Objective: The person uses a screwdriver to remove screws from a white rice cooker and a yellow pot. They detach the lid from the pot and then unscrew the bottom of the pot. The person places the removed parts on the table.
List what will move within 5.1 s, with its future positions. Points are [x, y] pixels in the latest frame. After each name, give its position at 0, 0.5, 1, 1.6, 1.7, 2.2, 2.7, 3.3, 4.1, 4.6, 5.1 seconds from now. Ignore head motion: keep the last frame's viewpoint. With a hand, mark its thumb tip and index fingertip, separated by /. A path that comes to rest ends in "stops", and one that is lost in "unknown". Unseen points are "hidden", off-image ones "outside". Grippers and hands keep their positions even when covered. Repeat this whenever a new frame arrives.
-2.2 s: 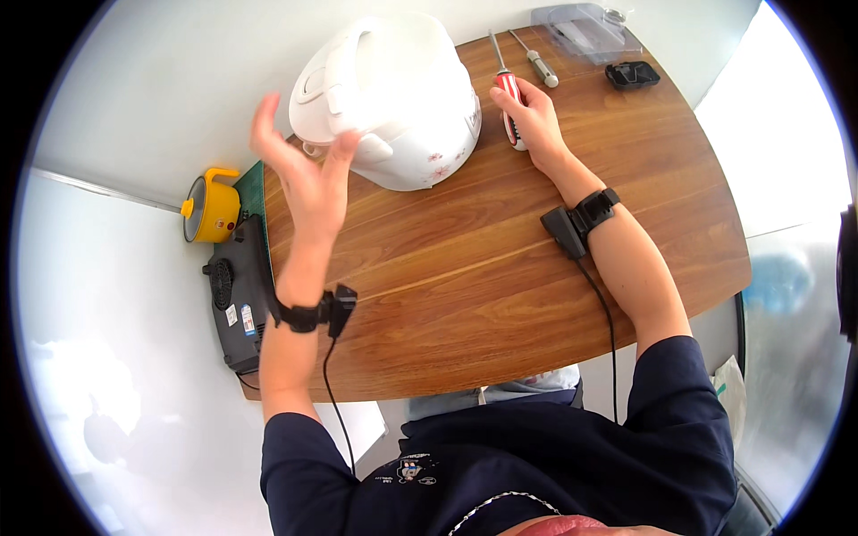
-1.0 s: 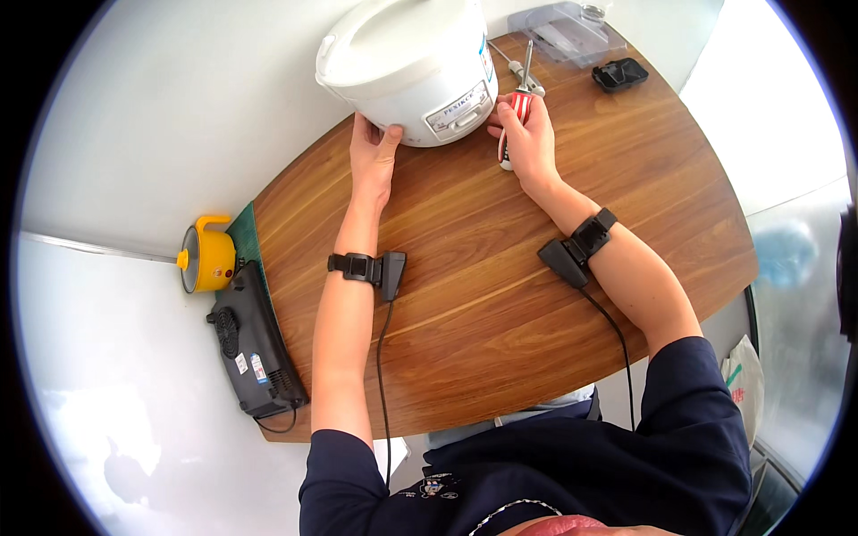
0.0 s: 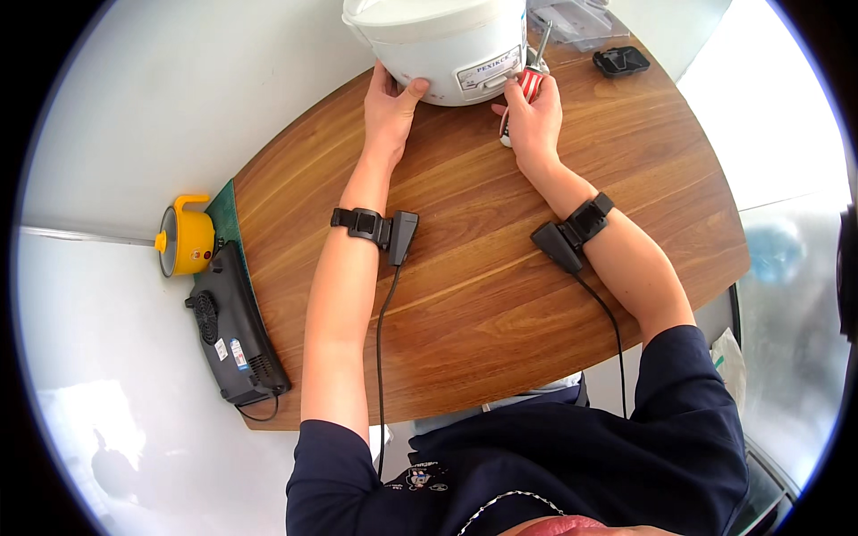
white rice cooker: [442, 43] [452, 22] [445, 26] stops
flag-patterned screwdriver: [528, 87] [527, 105] [526, 99] [501, 124] [497, 124] [494, 122] [486, 123] [480, 127] [470, 133] stops
yellow electric pot: [189, 240] [189, 240] [189, 240] [189, 241] [188, 242] [191, 231] [192, 219] [282, 171] [278, 186] stops
glass pot lid: [168, 241] [168, 241] [168, 241] [170, 241] [170, 241] [176, 228] [177, 214] [263, 153] [325, 158] [334, 151] [306, 176]
yellow lid knob: [161, 241] [161, 241] [161, 241] [163, 240] [161, 241] [167, 227] [169, 213] [250, 146] [317, 145] [314, 144] [256, 152]
left hand: [430, 78]/[402, 51] [442, 77]/[395, 49] [215, 175]/[206, 181] [188, 183]/[195, 187] [188, 185]/[198, 185] [202, 182]/[214, 181] [202, 207]/[217, 191] [249, 198]/[263, 193] [254, 191]/[264, 185] [326, 153]/[297, 133] [256, 180]/[256, 144]
right hand: [509, 79]/[516, 85] [520, 78]/[528, 85] [504, 88]/[506, 94] [483, 111]/[483, 112] [478, 110]/[478, 113] [472, 108]/[471, 113] [466, 111]/[466, 115] [456, 125]/[458, 127] [447, 135]/[452, 139] stops

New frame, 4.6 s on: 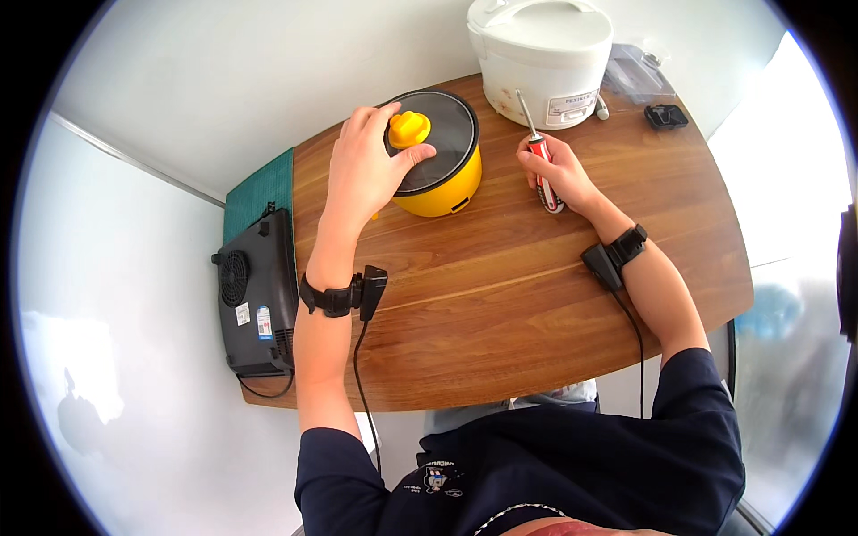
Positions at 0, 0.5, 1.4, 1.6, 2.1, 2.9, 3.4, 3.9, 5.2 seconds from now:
flag-patterned screwdriver: [540, 155] [541, 156] [545, 153] [536, 150] [486, 206] [486, 189] [486, 190] [485, 189] [478, 185]
glass pot lid: [426, 141] [429, 146] [433, 179] [428, 179] [416, 181] stops
yellow lid knob: [409, 129] [388, 110] [432, 178] [427, 178] [413, 180] [410, 181] stops
small metal screw: hidden hidden [431, 179] [426, 180] [413, 182] [410, 182] stops
left hand: [425, 138]/[398, 113] [396, 131]/[395, 103] [405, 170]/[436, 154] [401, 173]/[430, 156] [388, 178]/[415, 162] [386, 178]/[406, 159] [389, 179]/[411, 156] [387, 179]/[410, 155] [382, 182]/[398, 153]
right hand: [519, 153]/[520, 159] [520, 152]/[519, 154] [532, 141]/[521, 142] [528, 153]/[517, 139] [491, 222]/[479, 198] [505, 203]/[497, 182] stops

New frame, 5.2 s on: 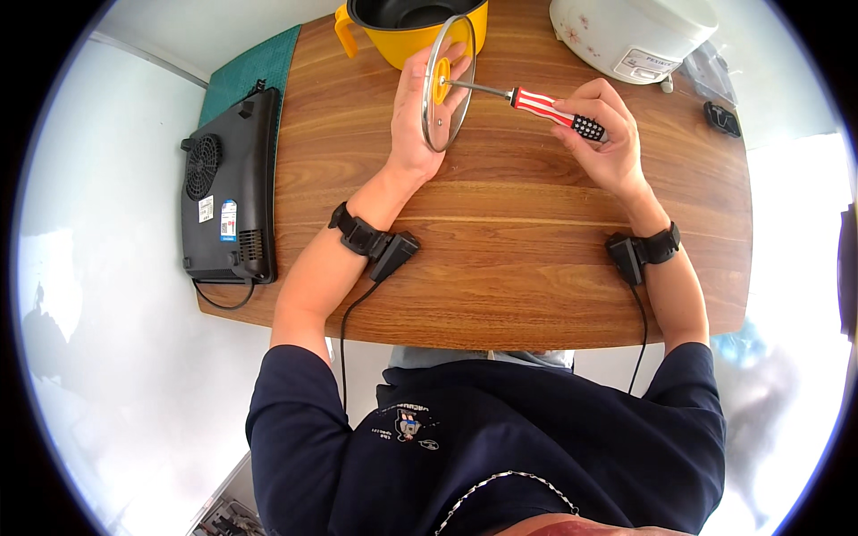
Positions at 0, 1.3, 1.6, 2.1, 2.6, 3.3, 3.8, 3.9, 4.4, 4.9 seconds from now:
right hand: [556, 125]/[560, 103] [567, 116]/[570, 80] [571, 108]/[571, 79] [565, 112]/[573, 67] [561, 106]/[574, 58] [573, 110]/[577, 72] [568, 110]/[573, 74] [568, 111]/[579, 72] [576, 107]/[582, 68] [571, 113]/[576, 75]

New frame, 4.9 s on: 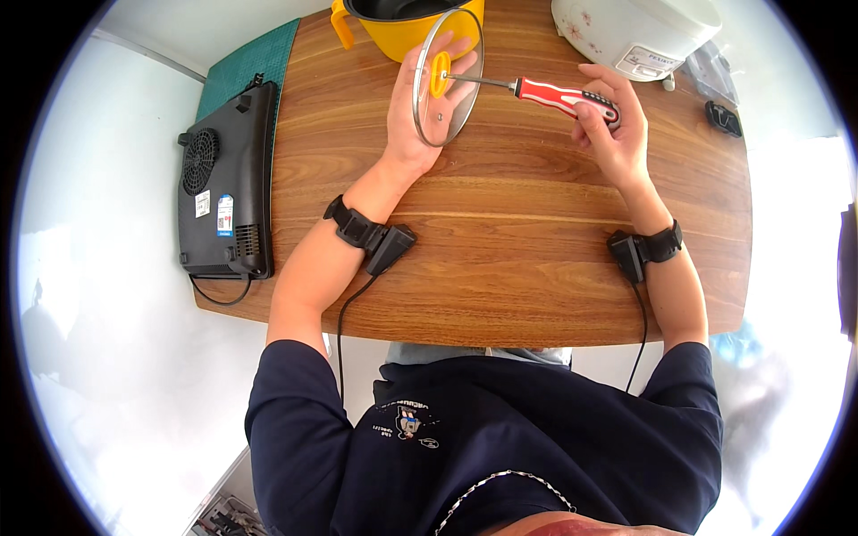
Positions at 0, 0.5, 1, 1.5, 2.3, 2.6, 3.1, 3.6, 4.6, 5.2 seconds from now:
flag-patterned screwdriver: [538, 91] [540, 88] [541, 92] [541, 90] [541, 90] [542, 92] [542, 92] [542, 98] [563, 101] [575, 79]
right hand: [572, 108]/[578, 71] [579, 103]/[586, 63] [573, 106]/[588, 64] [582, 94]/[593, 62] [589, 94]/[581, 74] [591, 92]/[584, 64] [579, 100]/[577, 67] [574, 103]/[563, 83] [591, 106]/[583, 89] [592, 91]/[592, 75]

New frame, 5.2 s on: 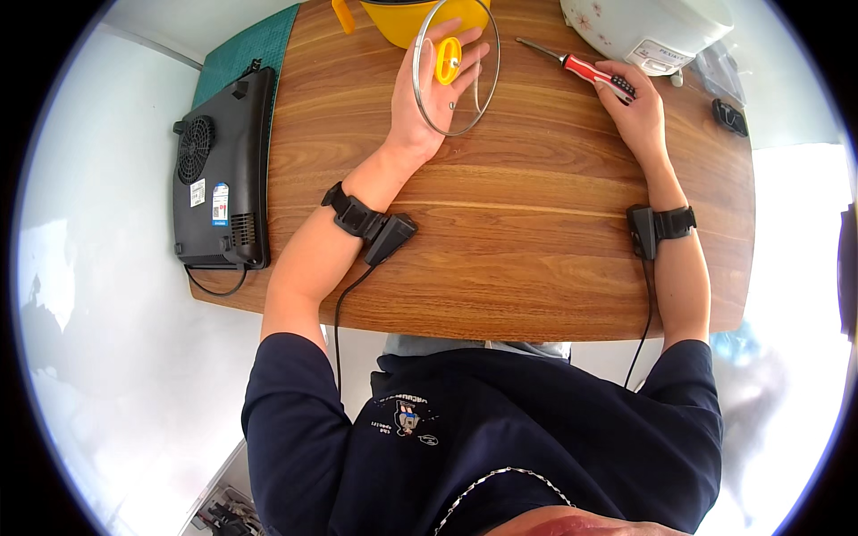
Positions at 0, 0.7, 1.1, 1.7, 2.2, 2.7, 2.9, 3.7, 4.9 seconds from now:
right hand: [599, 82]/[599, 66] [594, 84]/[599, 67] [579, 62]/[582, 50] [475, 74]/[483, 63] [474, 71]/[480, 59] [473, 72]/[478, 60] [474, 71]/[479, 62] [475, 73]/[481, 64] [469, 73]/[480, 71]

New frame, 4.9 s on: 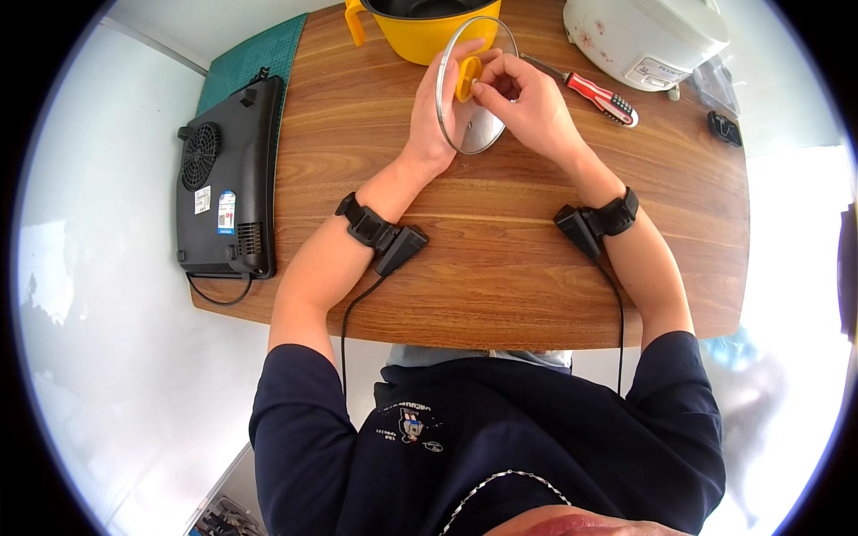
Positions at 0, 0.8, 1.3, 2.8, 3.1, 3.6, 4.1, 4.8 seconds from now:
glass pot lid: hidden [479, 86] [479, 87] [478, 86] [479, 88] [495, 107] [497, 120] [500, 122]
yellow lid knob: hidden [470, 78] [470, 78] [468, 78] [470, 80] [447, 79] [442, 72] [492, 114]
right hand: [476, 90]/[486, 87] [479, 92]/[487, 87] [474, 89]/[483, 91] [525, 59]/[521, 56] [516, 62]/[508, 62] [518, 64]/[509, 64] [513, 77]/[510, 75] [516, 77]/[512, 72]

